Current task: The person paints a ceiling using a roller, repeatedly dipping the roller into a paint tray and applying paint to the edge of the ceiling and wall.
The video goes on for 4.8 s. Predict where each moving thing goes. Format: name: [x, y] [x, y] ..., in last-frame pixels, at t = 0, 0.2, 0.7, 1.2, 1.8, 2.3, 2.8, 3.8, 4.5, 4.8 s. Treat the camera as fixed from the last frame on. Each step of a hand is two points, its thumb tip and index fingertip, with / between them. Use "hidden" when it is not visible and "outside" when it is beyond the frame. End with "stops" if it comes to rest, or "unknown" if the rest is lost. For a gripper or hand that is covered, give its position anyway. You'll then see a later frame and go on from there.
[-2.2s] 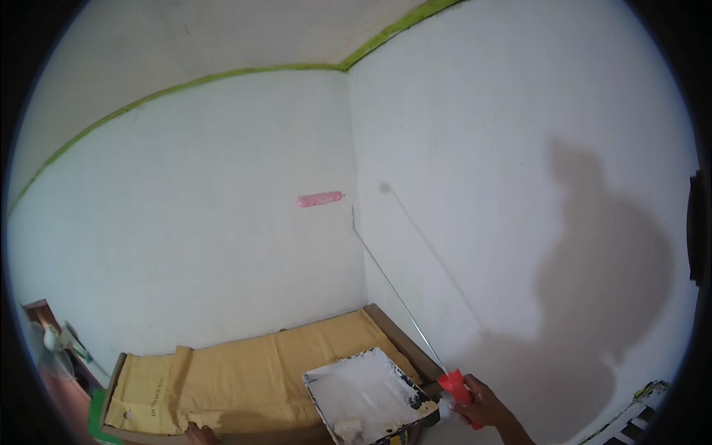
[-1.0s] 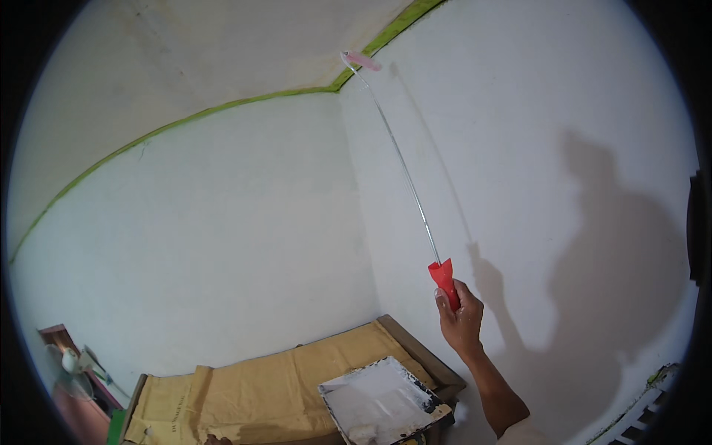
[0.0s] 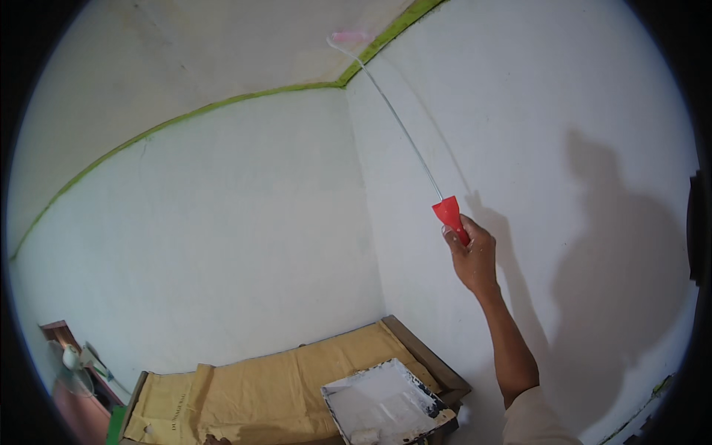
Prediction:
long paint roller with red handle and pink sleeve: [407, 136] [444, 124] [467, 122] [483, 106] [405, 111] [420, 111] [489, 125] [478, 146] [465, 128] [450, 132]
right hand: [449, 231]/[456, 228] [489, 240]/[489, 239] [516, 226]/[516, 225] [554, 221]/[552, 220] [463, 186]/[473, 192] [479, 215]/[489, 219] [539, 254]/[530, 253] [492, 283]/[495, 273] [497, 240]/[513, 216] [484, 243]/[496, 219]

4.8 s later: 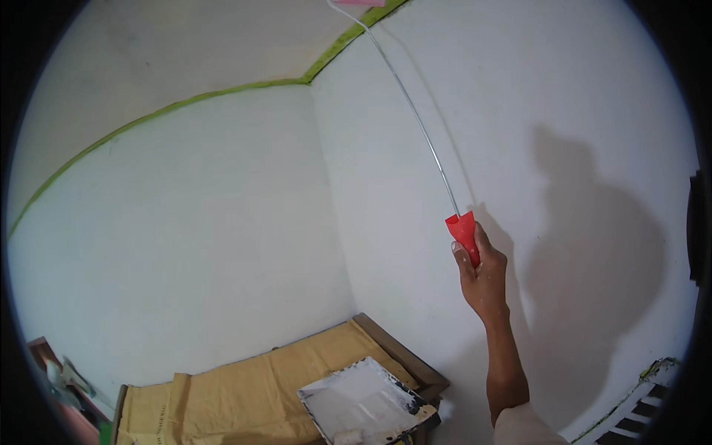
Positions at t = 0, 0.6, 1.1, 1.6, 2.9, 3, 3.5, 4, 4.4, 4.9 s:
long paint roller with red handle and pink sleeve: [426, 136] [494, 128] [448, 124] [480, 161] [422, 143] [423, 143] [458, 141] [436, 137] [420, 138] [418, 139]
right hand: [458, 247]/[470, 223] [522, 263]/[530, 240] [484, 243]/[492, 221] [465, 307]/[464, 297] [455, 225]/[443, 242] [456, 224]/[445, 240] [484, 231]/[469, 240] [465, 214]/[459, 229] [451, 209]/[447, 226] [446, 210]/[443, 221]

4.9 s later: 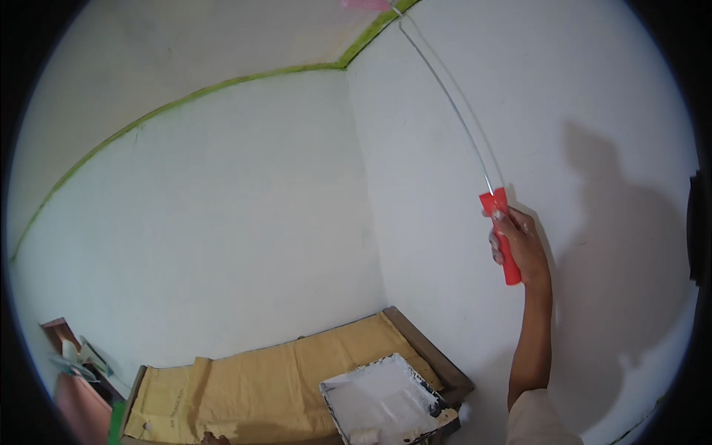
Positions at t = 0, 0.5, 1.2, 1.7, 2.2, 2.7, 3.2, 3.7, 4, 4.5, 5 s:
long paint roller with red handle and pink sleeve: [465, 129] [421, 130] [384, 130] [368, 125] [366, 129] [345, 127] [364, 137] [350, 131] [402, 141] [361, 143] [342, 165]
right hand: [493, 210]/[487, 221] [445, 184]/[445, 196] [405, 171]/[407, 185] [382, 153]/[385, 166] [380, 161]/[384, 175] [353, 151]/[360, 165] [380, 177]/[382, 192] [362, 166]/[367, 179] [428, 214]/[422, 228] [375, 198]/[374, 205] [363, 236]/[368, 245]

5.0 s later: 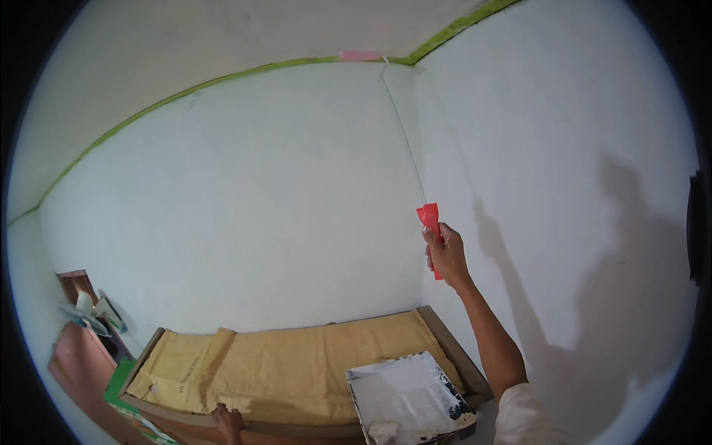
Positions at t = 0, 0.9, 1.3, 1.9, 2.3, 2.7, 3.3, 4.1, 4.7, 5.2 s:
long paint roller with red handle and pink sleeve: [413, 159] [406, 139] [428, 142] [483, 148] [538, 156] [522, 141] [516, 142] [567, 135] stops
left hand: [232, 414]/[224, 408] [232, 414]/[224, 410] [231, 415]/[223, 409] [230, 413]/[223, 409] [235, 408]/[227, 406] [228, 411]/[219, 406] [245, 401]/[235, 395] [234, 407]/[231, 408] [237, 403]/[234, 403] [232, 410]/[228, 408]
right hand: [424, 230]/[426, 239] [414, 189]/[416, 199] [440, 202]/[438, 214] [495, 255]/[491, 264] [535, 269]/[530, 281] [516, 262]/[512, 273] [531, 250]/[526, 263] [580, 283]/[566, 284] [586, 269]/[572, 280] [577, 278]/[563, 282]

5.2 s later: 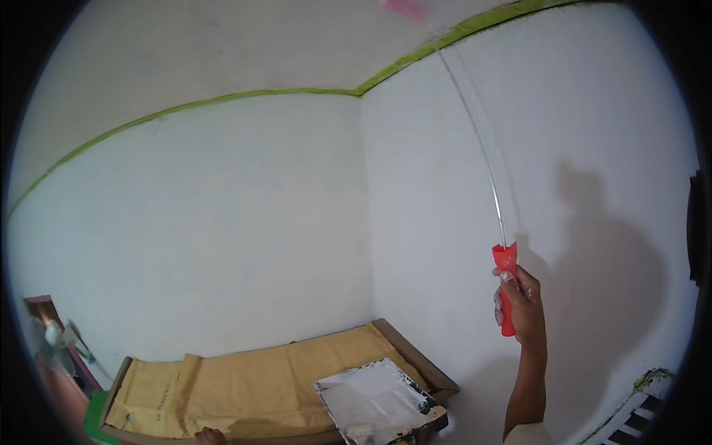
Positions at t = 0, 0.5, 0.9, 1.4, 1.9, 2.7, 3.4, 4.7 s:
long paint roller with red handle and pink sleeve: [486, 160] [470, 154] [588, 159] [547, 294] [471, 386] [402, 383] [422, 374] [441, 429]
left hand: [212, 432]/[208, 432] [222, 430]/[219, 436] [216, 427]/[216, 432] [226, 432]/[216, 432] [225, 424]/[221, 424] [225, 427]/[219, 427] [226, 421]/[220, 423] [217, 423]/[214, 425]
right hand: [504, 270]/[494, 275] [500, 243]/[494, 257] [599, 310]/[580, 315] [482, 426]/[487, 427] outside outside outside outside

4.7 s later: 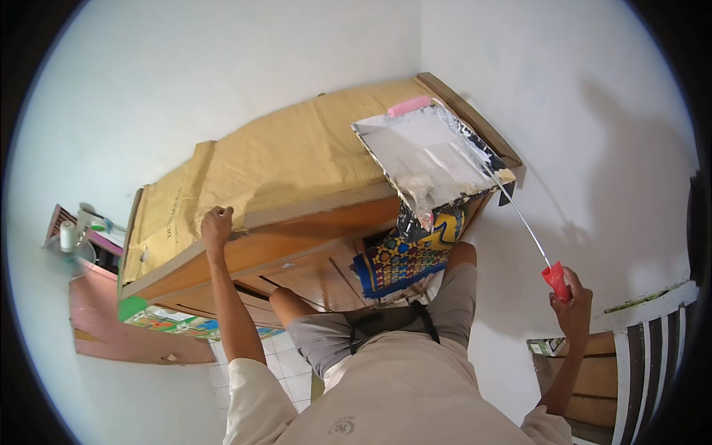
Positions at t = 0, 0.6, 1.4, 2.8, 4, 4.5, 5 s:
long paint roller with red handle and pink sleeve: [511, 201] [512, 201] [537, 213] [527, 208] [526, 219] [525, 221] [516, 211]
right hand: [555, 296]/[563, 269] [573, 290]/[576, 250] [600, 323]/[607, 279] [616, 317]/[615, 266] [605, 317]/[609, 269] [607, 324]/[612, 273] [596, 302]/[599, 254]

